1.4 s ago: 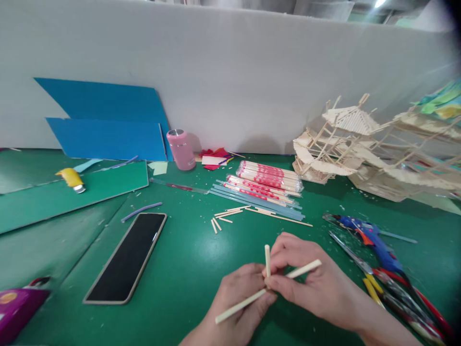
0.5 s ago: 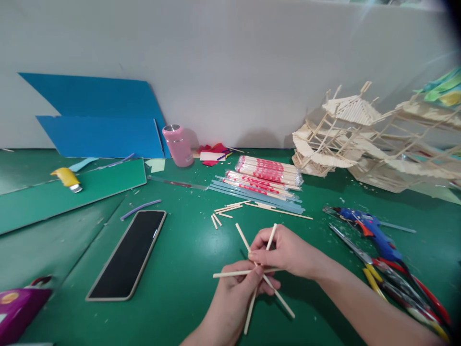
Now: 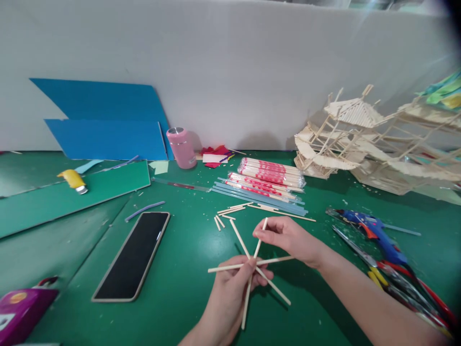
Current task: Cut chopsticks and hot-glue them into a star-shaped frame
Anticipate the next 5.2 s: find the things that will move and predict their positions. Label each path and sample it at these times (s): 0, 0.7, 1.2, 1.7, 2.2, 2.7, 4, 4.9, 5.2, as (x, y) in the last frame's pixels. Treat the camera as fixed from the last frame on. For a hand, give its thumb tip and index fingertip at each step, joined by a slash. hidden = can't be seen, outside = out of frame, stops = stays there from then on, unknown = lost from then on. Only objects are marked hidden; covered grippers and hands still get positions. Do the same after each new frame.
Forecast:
star-shaped chopstick frame: (253, 263) (247, 261) (237, 256) (236, 260) (230, 245) (224, 242) (246, 261) stops
left hand: (257, 256)/(266, 265) (252, 254)/(260, 263) (243, 246)/(249, 257) (243, 251)/(249, 269) (234, 240)/(240, 244) (226, 238)/(231, 240) (252, 254)/(257, 263) stops
right hand: (255, 235)/(258, 241) (253, 233)/(258, 243) (236, 236)/(235, 230) (226, 242)/(238, 255) (247, 215)/(244, 205) (267, 241)/(266, 245) (251, 230)/(247, 244) (251, 232)/(250, 241) (250, 234)/(251, 246)

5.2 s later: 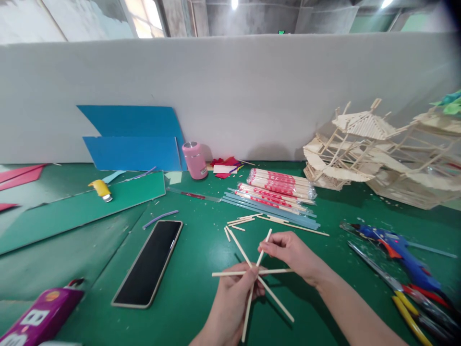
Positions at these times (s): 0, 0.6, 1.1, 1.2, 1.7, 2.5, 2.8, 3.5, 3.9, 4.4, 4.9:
star-shaped chopstick frame: (255, 272) (233, 240) (262, 228) (265, 228) (266, 231) (267, 232) (266, 231) (265, 230) (260, 226) (270, 233) (286, 248)
left hand: (262, 265)/(266, 273) (236, 236)/(239, 238) (264, 224)/(268, 228) (268, 224)/(270, 230) (270, 227)/(274, 230) (269, 226)/(275, 231) (270, 226)/(274, 230) (271, 226)/(272, 227) (264, 222)/(266, 225) (272, 229)/(276, 234) (289, 242)/(294, 254)
right hand: (260, 246)/(261, 258) (277, 251)/(268, 255) (267, 246)/(264, 259) (267, 244)/(266, 258) (265, 246)/(266, 260) (267, 247)/(269, 261) (270, 241)/(266, 247) (272, 243)/(270, 243) (277, 243)/(275, 244) (301, 234)/(288, 229) (296, 235)/(285, 235)

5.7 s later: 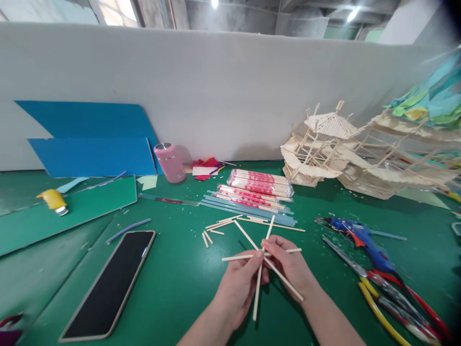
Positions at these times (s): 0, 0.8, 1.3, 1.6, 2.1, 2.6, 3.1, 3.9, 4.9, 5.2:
left hand: (264, 250)/(270, 262) (275, 264)/(276, 258) (269, 257)/(270, 269) (267, 255)/(271, 265) (266, 257)/(268, 267) (265, 256)/(268, 268) (266, 256)/(268, 269) (265, 257)/(268, 266) (256, 247)/(265, 255) (253, 246)/(256, 250)

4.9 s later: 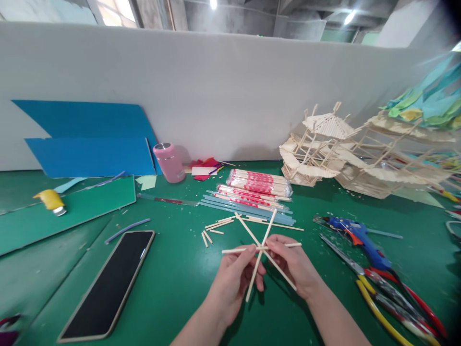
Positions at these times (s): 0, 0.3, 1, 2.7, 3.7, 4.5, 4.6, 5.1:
star-shaped chopstick frame: (261, 248) (255, 248) (237, 238) (242, 256) (259, 282) (256, 290) stops
left hand: (256, 245)/(264, 254) (253, 244)/(255, 249) (236, 236)/(235, 240) (238, 255)/(241, 257) (240, 306)/(245, 296) (242, 297)/(248, 295) (240, 289)/(247, 287) (250, 281)/(253, 280)
right hand: (267, 241)/(270, 254) (266, 242)/(262, 250) (259, 256)/(261, 240) unknown

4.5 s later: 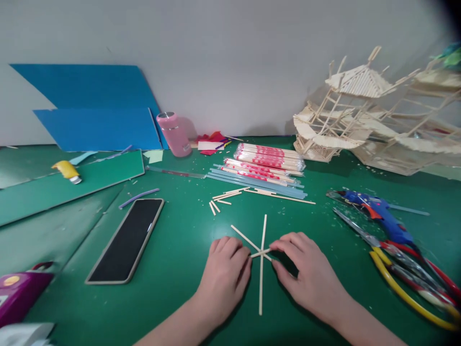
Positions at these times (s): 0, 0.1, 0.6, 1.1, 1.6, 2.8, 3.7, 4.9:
star-shaped chopstick frame: (262, 253) (262, 252) (262, 251) (261, 250) (261, 249) (258, 219) (283, 215) (281, 216)
left hand: (248, 257)/(254, 257) (246, 251)/(253, 250) (256, 245)/(258, 245) (257, 249)/(257, 256) (259, 252)/(257, 260) (242, 231)/(245, 237) (247, 212)/(253, 220) (247, 215)/(252, 230)
right hand: (278, 260)/(270, 251) (276, 260)/(268, 249) (276, 251)/(268, 249) (272, 248)/(273, 257) (271, 247)/(270, 256) (327, 214)/(323, 214) (281, 211)/(271, 215) (289, 209)/(275, 215)

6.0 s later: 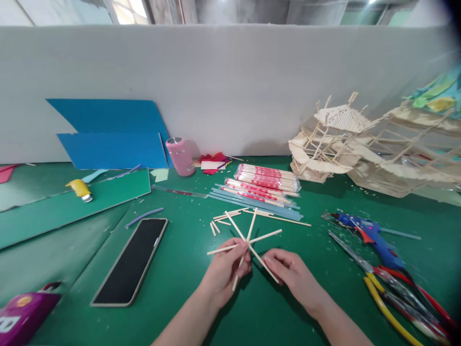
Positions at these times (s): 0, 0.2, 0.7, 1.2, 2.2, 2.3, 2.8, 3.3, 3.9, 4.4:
star-shaped chopstick frame: (247, 243) (247, 243) (248, 245) (246, 245) (258, 263) (258, 264) (258, 264) (258, 261) (256, 255) (254, 259)
left hand: (249, 242)/(246, 250) (249, 243)/(244, 252) (249, 245)/(244, 253) (248, 244)/(243, 253) (264, 259)/(259, 270) (265, 259)/(259, 270) (265, 258)/(261, 271) (261, 256)/(255, 265) stops
right hand: (265, 256)/(264, 271) (261, 263)/(264, 277) (260, 266)/(266, 279) (260, 264)/(263, 276) (262, 249)/(257, 255) (261, 249)/(257, 257) (261, 251)/(256, 259) (269, 242)/(263, 232) (263, 246)/(255, 242) (255, 247)/(255, 255)

